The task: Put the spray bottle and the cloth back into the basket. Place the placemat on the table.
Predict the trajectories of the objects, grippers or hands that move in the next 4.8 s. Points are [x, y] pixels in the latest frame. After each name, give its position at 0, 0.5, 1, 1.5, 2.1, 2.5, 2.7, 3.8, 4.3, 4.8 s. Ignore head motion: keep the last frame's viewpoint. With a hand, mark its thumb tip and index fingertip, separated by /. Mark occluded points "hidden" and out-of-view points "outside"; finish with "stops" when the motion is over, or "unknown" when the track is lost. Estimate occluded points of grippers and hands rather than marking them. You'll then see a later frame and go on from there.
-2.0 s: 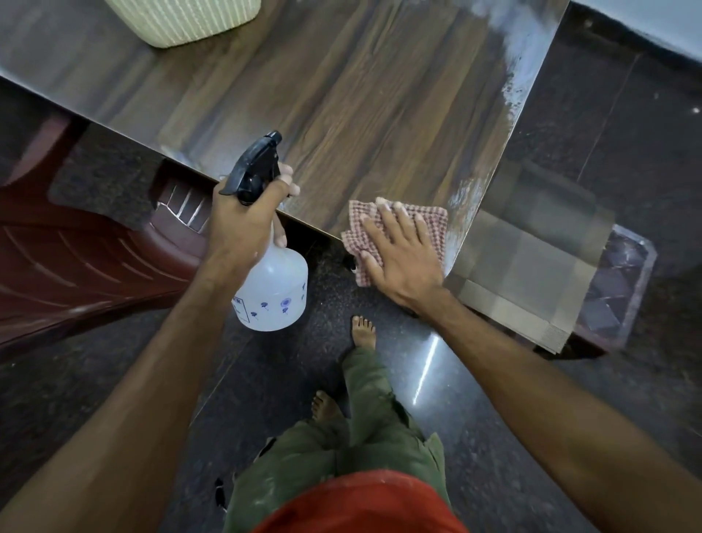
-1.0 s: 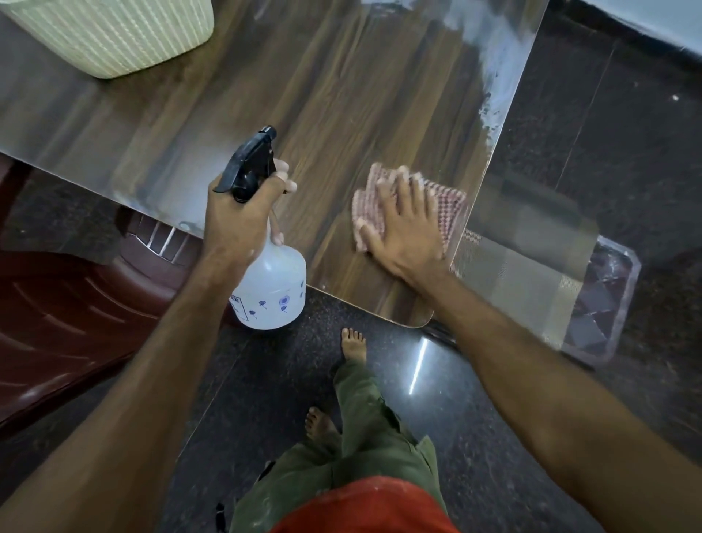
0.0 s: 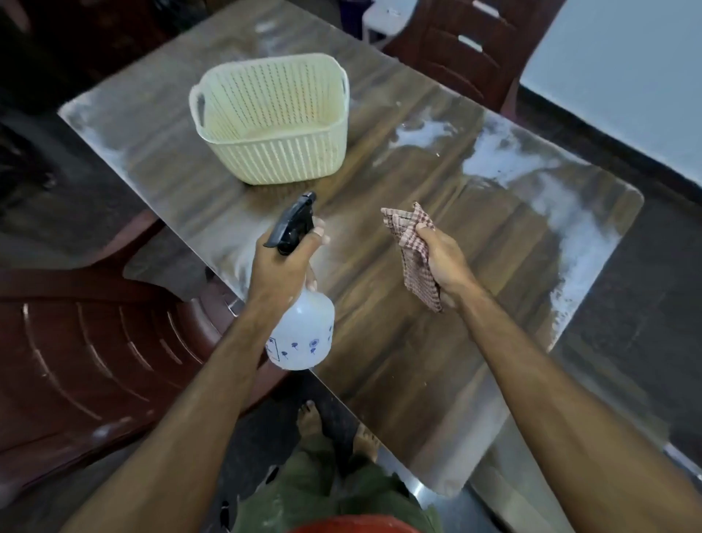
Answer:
white spray bottle with black trigger: [299, 313] [223, 141] [243, 104] [255, 139] [248, 132] stops
red checkered cloth: [415, 253] [342, 73] [302, 77] [288, 130] stops
gray-brown woven placemat: [581, 423] [581, 423] [581, 423] [581, 423] [581, 423] [581, 423] [581, 423] [581, 423] [527, 422] [537, 433]
left hand: [317, 230]/[320, 227] [213, 20]/[213, 34] [253, 34]/[235, 38] [271, 104]/[251, 86] [231, 126]/[222, 83] [328, 131]/[331, 101] [418, 182]/[428, 152] [564, 422]/[552, 391] [517, 400]/[502, 384] [532, 396]/[535, 371]
right hand: [415, 231]/[398, 233] [344, 34]/[330, 60] [298, 52]/[295, 75] [283, 119]/[290, 126] [290, 75]/[299, 90] [376, 114]/[384, 132] [473, 173]/[477, 188] [652, 522]/[652, 521] [626, 495]/[632, 504] [631, 486]/[638, 500]

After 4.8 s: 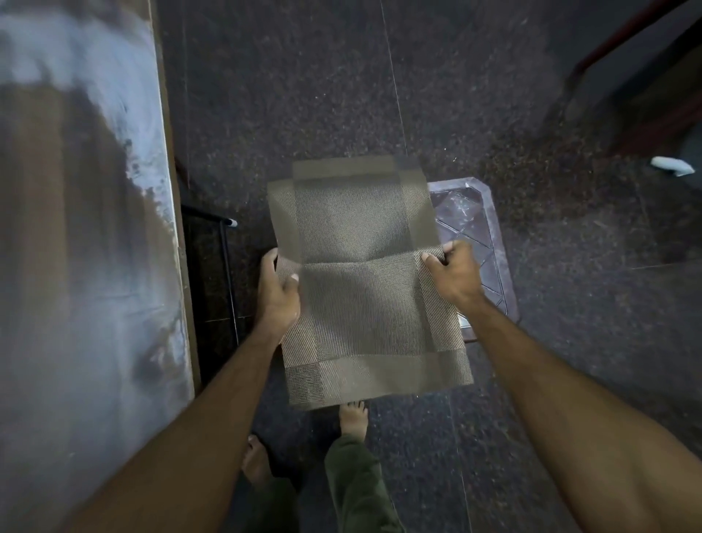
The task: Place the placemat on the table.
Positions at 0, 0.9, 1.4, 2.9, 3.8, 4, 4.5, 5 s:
gray-brown woven placemat: [366, 275] [95, 247] outside outside [9, 204] stops
left hand: [290, 273]/[275, 247] outside outside outside outside outside outside outside
right hand: [424, 254]/[438, 257] [208, 176]/[224, 151] outside [138, 304]/[140, 305] outside outside outside outside

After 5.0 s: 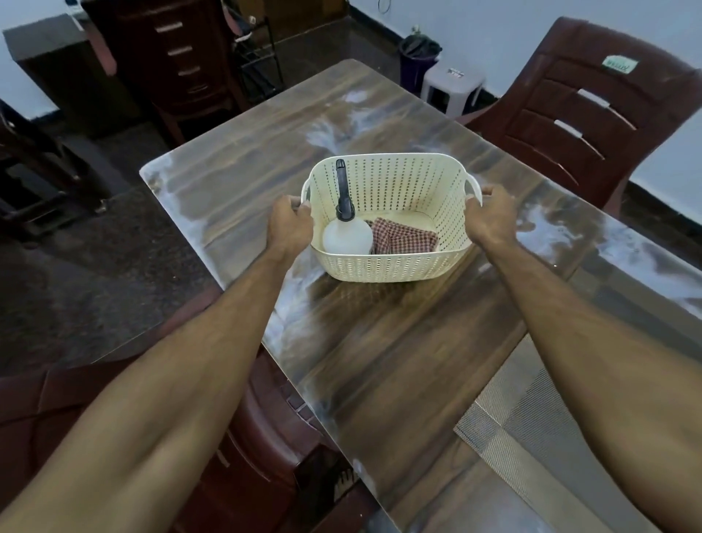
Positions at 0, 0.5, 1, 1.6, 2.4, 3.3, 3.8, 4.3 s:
cream plastic basket: [389, 218] [420, 281] [659, 480] outside outside outside stops
gray-brown woven placemat: [614, 385] [614, 385] [614, 385] [614, 385] [614, 385] [614, 385] [602, 394] [576, 388]
left hand: [304, 200]/[308, 208] [327, 229]/[334, 252] [566, 395]/[560, 428] outside outside [594, 472]/[604, 470] [484, 396]/[484, 389] [450, 398]/[453, 402]
right hand: [470, 193]/[474, 192] [530, 252]/[520, 278] outside outside outside outside [701, 467]/outside [654, 468]/[639, 468]

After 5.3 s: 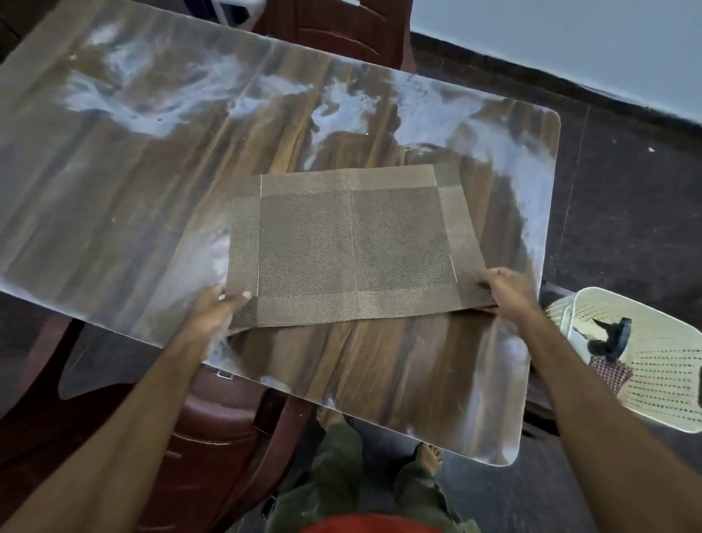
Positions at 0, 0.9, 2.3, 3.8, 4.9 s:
gray-brown woven placemat: [353, 244] [316, 266] [181, 257] [191, 245] [196, 242]
gray-brown woven placemat: hidden hidden hidden [160, 313] [304, 281]
left hand: [248, 297]/[248, 295] [156, 299]/[157, 288] [11, 250]/[7, 233] [60, 258]/[50, 269] [75, 265]/[71, 251]
right hand: [474, 275]/[475, 280] [448, 302]/[455, 292] [286, 315]/[296, 305] [290, 325]/[298, 332] [248, 329]/[284, 322]

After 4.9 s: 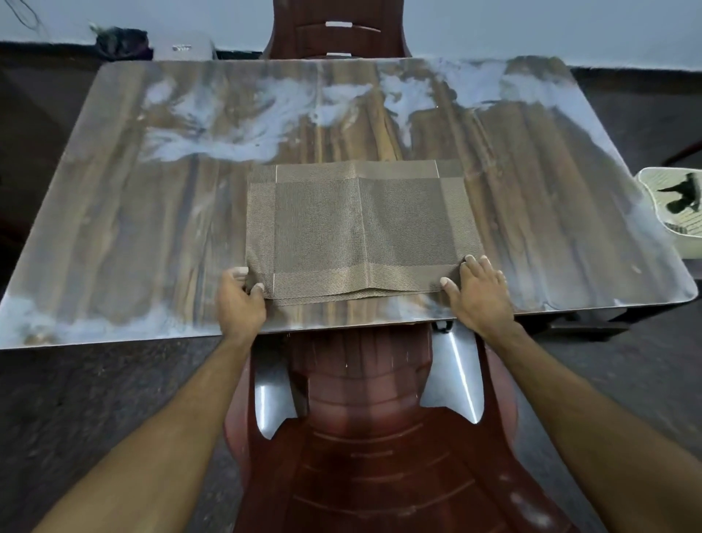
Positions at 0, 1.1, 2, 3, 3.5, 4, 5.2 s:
gray-brown woven placemat: [361, 226] [350, 134] [343, 104] stops
left hand: [259, 286]/[248, 275] [270, 179]/[256, 178] [296, 163]/[275, 145] [296, 162]/[278, 149] [295, 162]/[277, 149] [294, 162]/[276, 147] [291, 163]/[275, 154]
right hand: [446, 279]/[464, 267] [413, 175]/[434, 160] [401, 150]/[413, 143] [406, 149]/[419, 142] [405, 150]/[421, 139] [405, 148]/[422, 138] [409, 147]/[421, 144]

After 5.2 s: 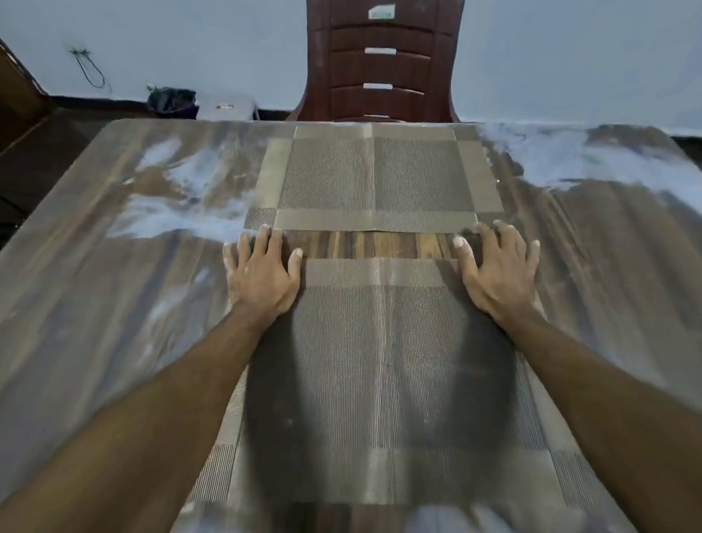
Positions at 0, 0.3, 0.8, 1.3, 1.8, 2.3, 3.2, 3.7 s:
left hand: [295, 252]/[278, 235] [310, 317]/[288, 275] [328, 486]/[295, 400] [310, 495]/[281, 407] [306, 492]/[277, 408] [306, 491]/[274, 409] [301, 486]/[270, 411] [298, 498]/[266, 410]
right hand: [461, 241]/[477, 233] [497, 290]/[508, 278] [495, 455]/[520, 399] [493, 479]/[517, 416] [491, 480]/[515, 413] [491, 474]/[516, 412] [493, 475]/[510, 423] [499, 487]/[509, 422]

